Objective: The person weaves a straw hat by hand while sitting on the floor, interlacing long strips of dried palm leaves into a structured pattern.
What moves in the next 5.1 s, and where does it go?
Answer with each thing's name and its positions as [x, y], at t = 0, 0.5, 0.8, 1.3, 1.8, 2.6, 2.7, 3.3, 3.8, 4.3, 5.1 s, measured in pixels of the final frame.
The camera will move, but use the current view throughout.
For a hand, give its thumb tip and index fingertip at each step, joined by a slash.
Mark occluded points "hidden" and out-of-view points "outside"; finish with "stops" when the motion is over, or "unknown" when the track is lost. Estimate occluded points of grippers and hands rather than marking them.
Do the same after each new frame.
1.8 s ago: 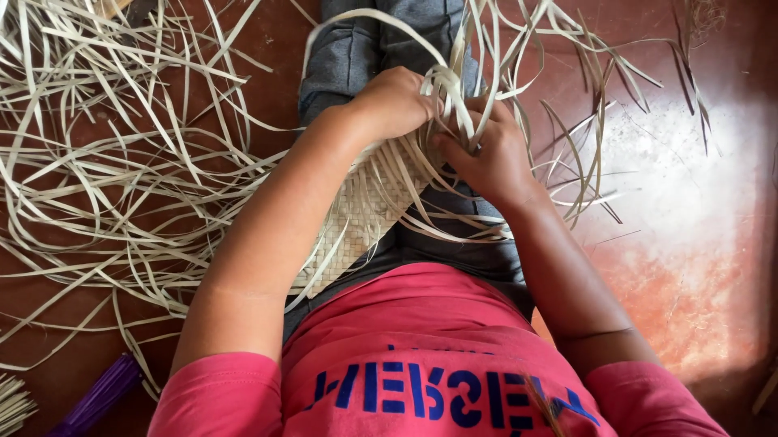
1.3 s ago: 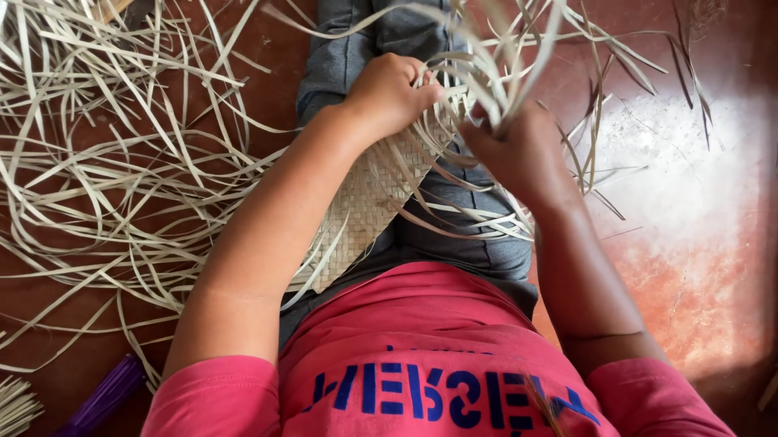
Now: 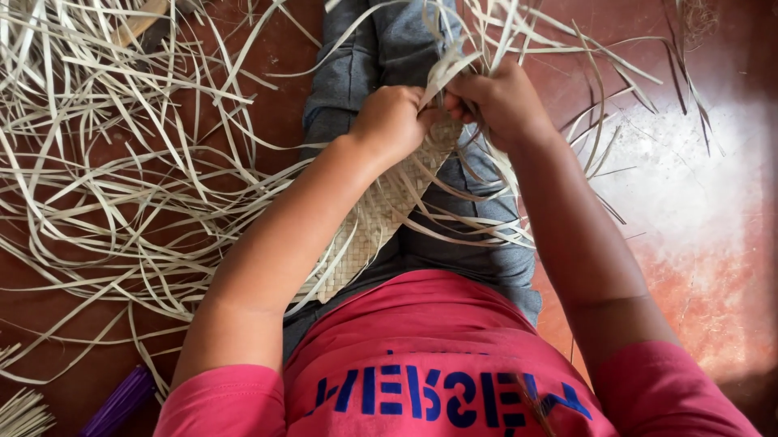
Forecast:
partly woven palm-leaf hat with loose strip ends: [384, 200] [380, 205] [378, 206] [372, 210] [374, 210] [383, 205] stops
left hand: [451, 114]/[446, 123] [436, 116]/[431, 123] [444, 116]/[435, 127] [434, 108]/[429, 132] [429, 119]/[435, 127] [444, 107]/[440, 120] [442, 105]/[440, 104] [437, 118]/[442, 114] [450, 97]/[434, 129] [438, 111]/[427, 127] [445, 111]/[443, 121]
right hand: [451, 87]/[449, 98] [459, 99]/[458, 95] [444, 100]/[452, 99] [433, 150]/[442, 130] [449, 155]/[481, 172] [463, 113]/[460, 130] [461, 97]/[460, 111] [463, 103]/[458, 106] [447, 101]/[464, 101] [443, 148]/[451, 129] [461, 141]/[463, 149]

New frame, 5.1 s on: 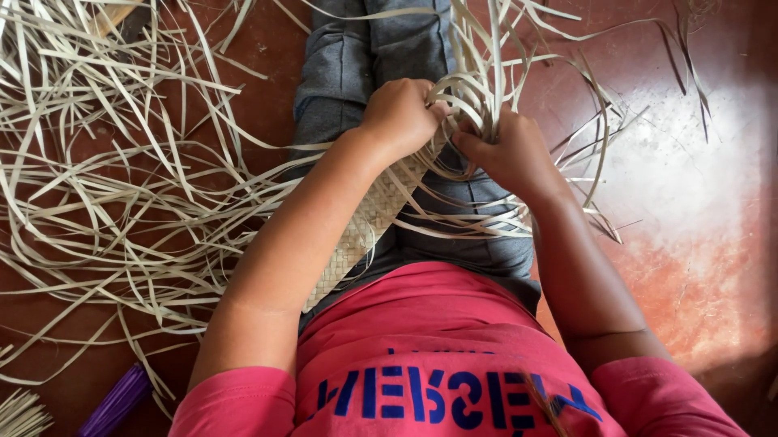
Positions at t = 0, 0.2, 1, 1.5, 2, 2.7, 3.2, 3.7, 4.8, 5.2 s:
partly woven palm-leaf hat with loose strip ends: [378, 208] [377, 210] [372, 207] [370, 198] [369, 188] [363, 172] [364, 172] [361, 201] [344, 202] [340, 199]
left hand: [443, 106]/[440, 116] [444, 101]/[440, 107] [451, 67]/[447, 88] [438, 51]/[435, 63] [407, 60]/[406, 44] [353, 28]/[346, 7] [348, 20]/[350, 25] [432, 20]/outside [453, 171]/[459, 122] [461, 174]/[467, 131]
right hand: [459, 137]/[462, 144] [456, 101]/[461, 128] [459, 111]/[501, 26] [449, 137]/[467, 89] [528, 125]/[496, 72] [643, 134]/[648, 137] [577, 130]/[557, 107] [555, 123]/[561, 99] [463, 86]/[480, 89] [422, 24]/[458, 36]

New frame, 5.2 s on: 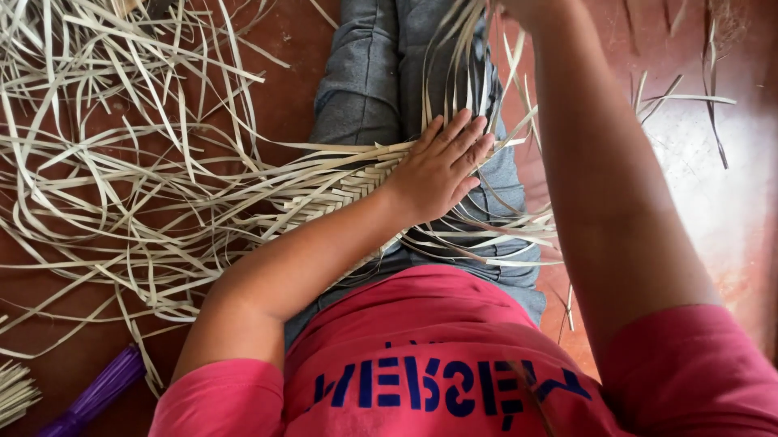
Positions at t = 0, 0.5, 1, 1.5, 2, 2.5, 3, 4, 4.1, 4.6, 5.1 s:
partly woven palm-leaf hat with loose strip ends: [362, 194] [373, 197] [378, 214] [388, 223] [391, 224] [388, 220] [394, 219] stops
left hand: [484, 180]/[495, 137] [480, 173]/[494, 142] [463, 173]/[469, 152] [463, 154]/[477, 99] [484, 141]/[453, 130] [479, 152]/[451, 147] [477, 149]/[453, 154] [468, 158]/[449, 155] [473, 158]/[451, 157] [481, 159]/[456, 157] [481, 163]/[471, 149]
right hand: [463, 28]/[494, 44] [501, 71]/[517, 87] [483, 159]/[487, 162] [484, 157]/[483, 155] [490, 158]/[487, 147] [496, 151]/[489, 153] [495, 150]/[493, 151] [511, 168]/[515, 153] [498, 155]/[495, 146] [485, 174]/[481, 167] [484, 129]/[496, 143]

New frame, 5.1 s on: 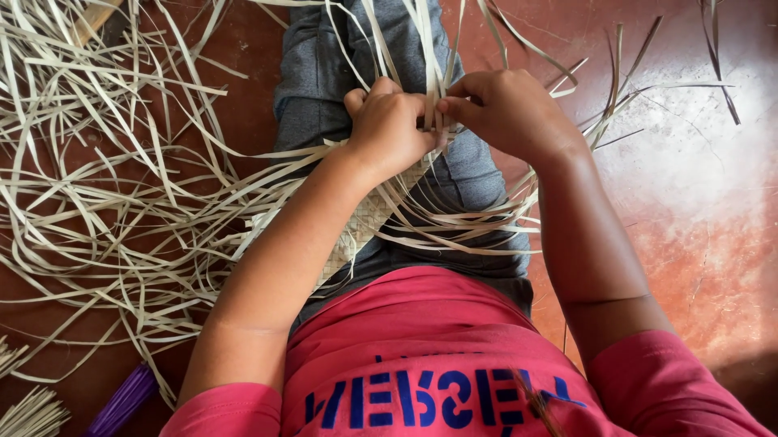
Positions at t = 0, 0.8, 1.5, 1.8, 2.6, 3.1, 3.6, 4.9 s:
left hand: [449, 141]/[438, 128] [433, 118]/[431, 129] [440, 122]/[421, 135] [445, 118]/[425, 131] [448, 112]/[444, 112] [457, 124]/[427, 127] [456, 127]/[450, 114] [452, 118]/[446, 108]
right hand: [444, 105]/[460, 118] [443, 156]/[447, 154] [476, 125]/[482, 128] [464, 133]/[471, 147] [454, 133]/[461, 138] [460, 125]/[463, 131] [467, 114]/[464, 121] [465, 123]/[466, 131]

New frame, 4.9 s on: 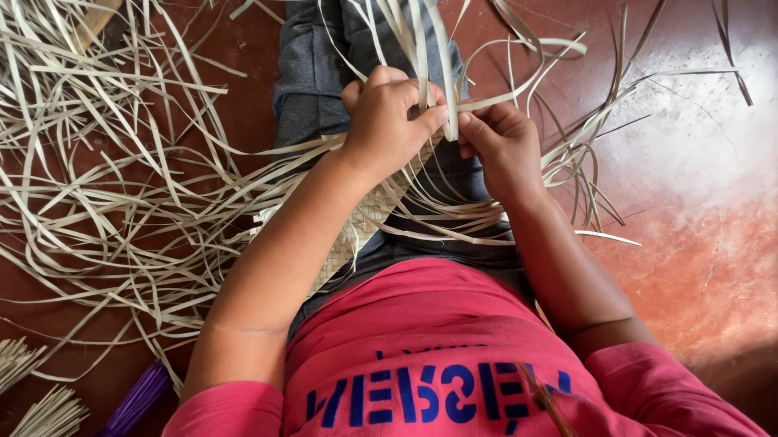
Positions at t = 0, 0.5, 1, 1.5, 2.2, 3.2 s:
left hand: [447, 112]/[441, 102] [447, 117]/[441, 104] [449, 118]/[442, 112] [449, 116]/[442, 113] [451, 128]/[442, 132] [446, 118]/[441, 115]
right hand: [461, 116]/[462, 124] [460, 117]/[457, 120] [464, 114]/[458, 116] [473, 107]/[474, 109] [453, 110]/[451, 103] [469, 109]/[467, 106]

